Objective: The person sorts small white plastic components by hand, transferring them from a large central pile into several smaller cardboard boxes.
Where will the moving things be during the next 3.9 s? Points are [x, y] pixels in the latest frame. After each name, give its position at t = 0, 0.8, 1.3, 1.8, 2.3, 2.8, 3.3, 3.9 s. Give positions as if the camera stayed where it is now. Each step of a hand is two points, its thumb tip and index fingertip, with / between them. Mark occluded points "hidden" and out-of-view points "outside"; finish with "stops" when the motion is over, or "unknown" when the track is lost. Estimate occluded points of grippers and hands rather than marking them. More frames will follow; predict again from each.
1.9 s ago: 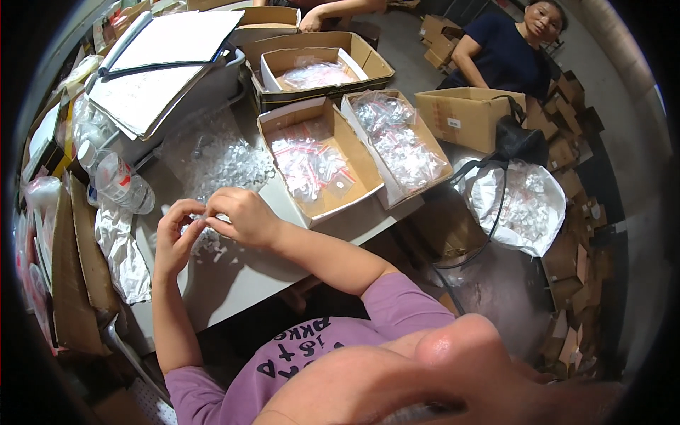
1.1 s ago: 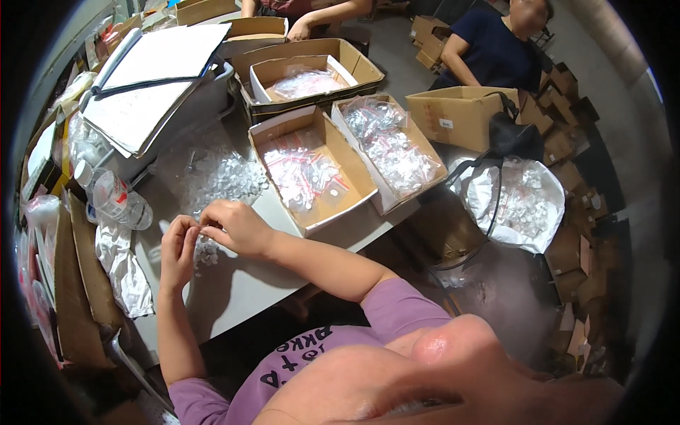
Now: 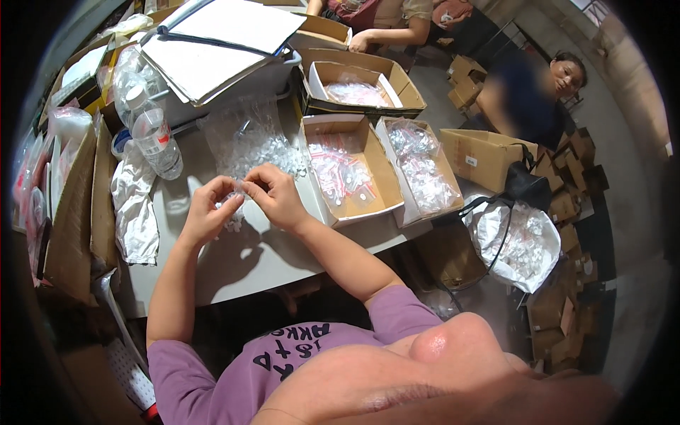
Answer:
small clear zip bag: [236, 190] [237, 192] [240, 189] [262, 178] [339, 182] [452, 167] hidden hidden
left hand: [239, 199]/[238, 190] [236, 202]/[233, 189] [239, 197]/[238, 182] [242, 185]/[235, 164] [233, 181]/[226, 164] [237, 184]/[231, 166] [231, 176]/[223, 158] [230, 178]/[222, 159]
right hand: [245, 186]/[249, 183] [246, 181]/[248, 180] [250, 180]/[249, 179] [271, 163]/[267, 167] [349, 168]/[341, 160] [461, 164]/[465, 158] [307, 160]/[306, 147] [332, 163]/[335, 150]

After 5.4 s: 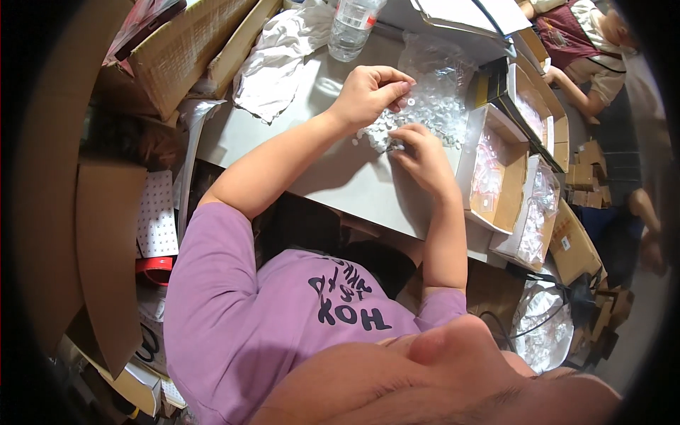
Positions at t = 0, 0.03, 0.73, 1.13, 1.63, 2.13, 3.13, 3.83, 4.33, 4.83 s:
small clear zip bag: [407, 97] [406, 97] [393, 95] [388, 98] [384, 114] [397, 125] [392, 126] [389, 124] stops
handful of small white plastic pieces: [396, 145] [399, 144] [403, 145] [390, 142] [394, 139] [413, 134] [408, 135] hidden hidden hidden
left hand: [407, 88]/[413, 85] [406, 87]/[411, 86] [401, 86]/[393, 92] [398, 95]/[399, 95] [392, 106]/[387, 104] [391, 125]/[387, 118] [390, 134]/[392, 124] [389, 135]/[392, 124] [385, 130]/[392, 121] [387, 131]/[389, 118]
right hand: [397, 156]/[391, 135] [399, 156]/[394, 134] [399, 151]/[396, 134] [396, 149]/[393, 143] [393, 152]/[392, 150] [412, 137]/[412, 124] [402, 134]/[406, 121] [401, 133]/[405, 124] stops

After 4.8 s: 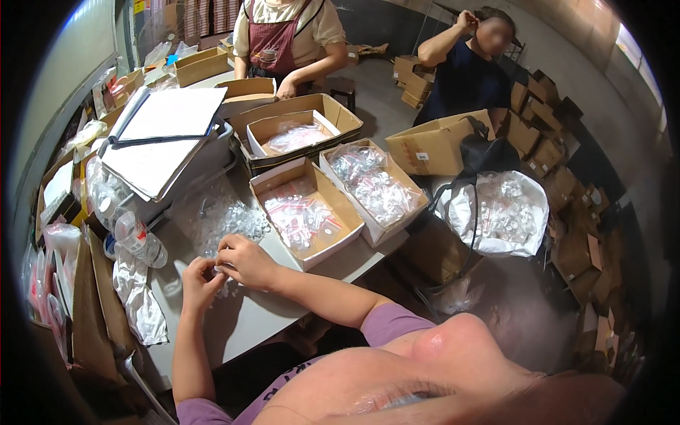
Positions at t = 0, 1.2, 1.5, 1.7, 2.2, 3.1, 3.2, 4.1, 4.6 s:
small clear zip bag: [216, 271] [146, 228] [148, 212] [153, 209] [66, 97] [202, 257] [206, 263] [215, 273] [219, 283]
left hand: [224, 274]/[217, 265] [151, 219]/[149, 214] [149, 205]/[147, 206] [152, 202]/[149, 203] [59, 87]/[67, 87] [202, 248]/[201, 247] [205, 254]/[204, 252] [220, 276]/[215, 267] [228, 287]/[214, 281]
right hand: [223, 267]/[222, 262] [255, 136]/[254, 139] [281, 160]/[279, 165] [279, 161]/[277, 167] [270, 14]/[265, 21] [268, 207]/[270, 216] [269, 210]/[270, 218] [224, 275]/[212, 272] [227, 289]/[216, 281]

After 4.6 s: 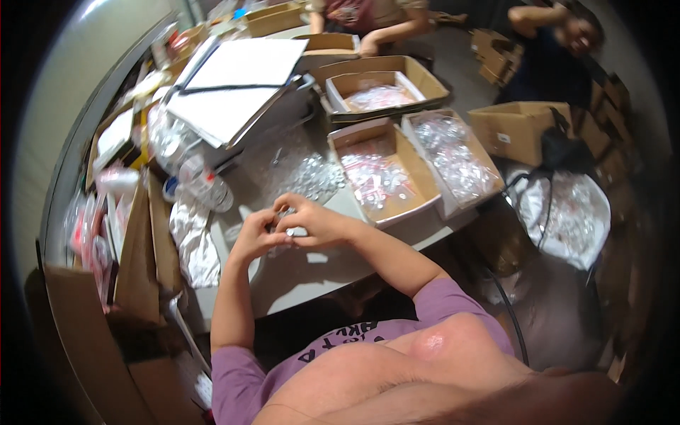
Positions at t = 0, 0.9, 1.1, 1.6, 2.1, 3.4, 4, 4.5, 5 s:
small clear zip bag: [285, 234] [294, 203] [294, 207] [285, 217] [269, 205] [281, 219] [279, 214] [277, 211] [273, 211]
left hand: [292, 239]/[278, 231] [290, 213]/[293, 210] [291, 214]/[293, 211] [280, 206]/[287, 208] [272, 206]/[268, 190] [284, 221]/[280, 209] [274, 208]/[278, 207] [275, 211]/[275, 214] [266, 206]/[268, 209]
right hand: [291, 241]/[282, 232] [301, 193]/[295, 192] [299, 198]/[294, 197] [296, 214]/[291, 210] [303, 248]/[304, 235] [281, 218]/[283, 214] [286, 216]/[288, 211] stops

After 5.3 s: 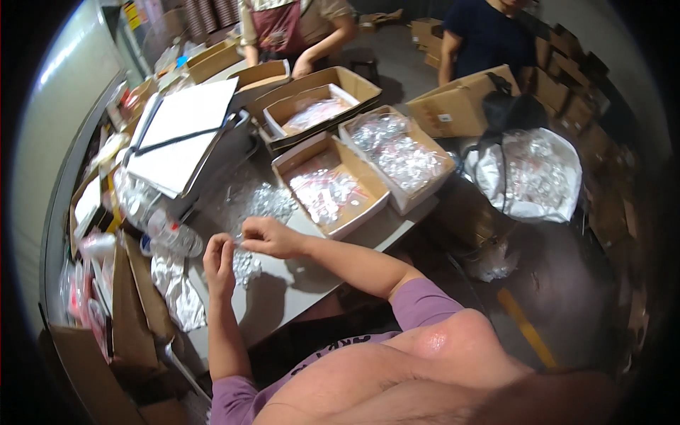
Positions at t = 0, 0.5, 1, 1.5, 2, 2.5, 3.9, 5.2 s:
small clear zip bag: [238, 244] [356, 176] hidden hidden hidden hidden hidden hidden
small clear zip bag: hidden hidden hidden hidden hidden [349, 183] [231, 243] [233, 243]
left hand: [229, 243]/[231, 243] [238, 248]/[235, 244] [251, 251]/[247, 245] [256, 252]/[251, 245] [252, 251]/[248, 244] [254, 249]/[251, 243] [227, 240]/[230, 234] [229, 238]/[231, 237]
right hand: [244, 247]/[249, 241] [356, 171]/[360, 168] [400, 168]/[408, 142] [395, 153]/[407, 132] [351, 179]/[352, 176] [354, 172]/[354, 169] [268, 270]/[258, 264] [270, 261]/[263, 258]

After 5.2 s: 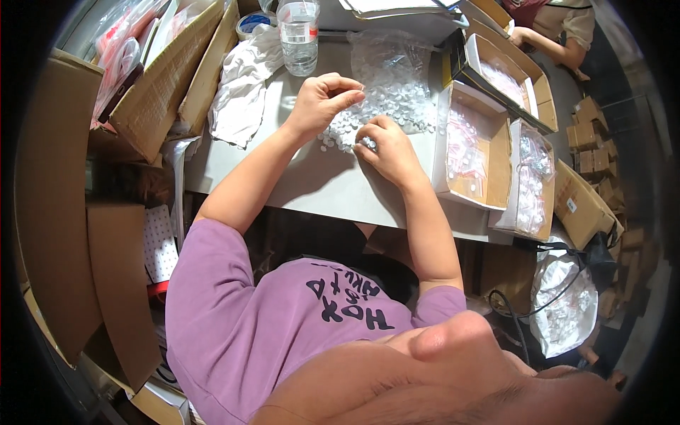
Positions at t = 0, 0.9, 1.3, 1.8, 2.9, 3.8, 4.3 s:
small clear zip bag: [358, 100] [339, 125] [346, 122] [351, 124] [356, 130] [356, 129] [382, 121]
handful of small white plastic pieces: [368, 143] [357, 126] hidden hidden [372, 134] hidden hidden
left hand: [360, 93]/[361, 93] [343, 117]/[335, 113] [349, 130]/[349, 119] [351, 130]/[350, 121] [355, 135]/[357, 125] [358, 134]/[361, 123] [372, 127]/[380, 95]
right hand: [366, 145]/[363, 136] [359, 141]/[359, 141] [357, 129]/[358, 120] [359, 130]/[360, 123] [364, 134]/[366, 126] [371, 134]/[367, 125] [385, 133]/[383, 111]

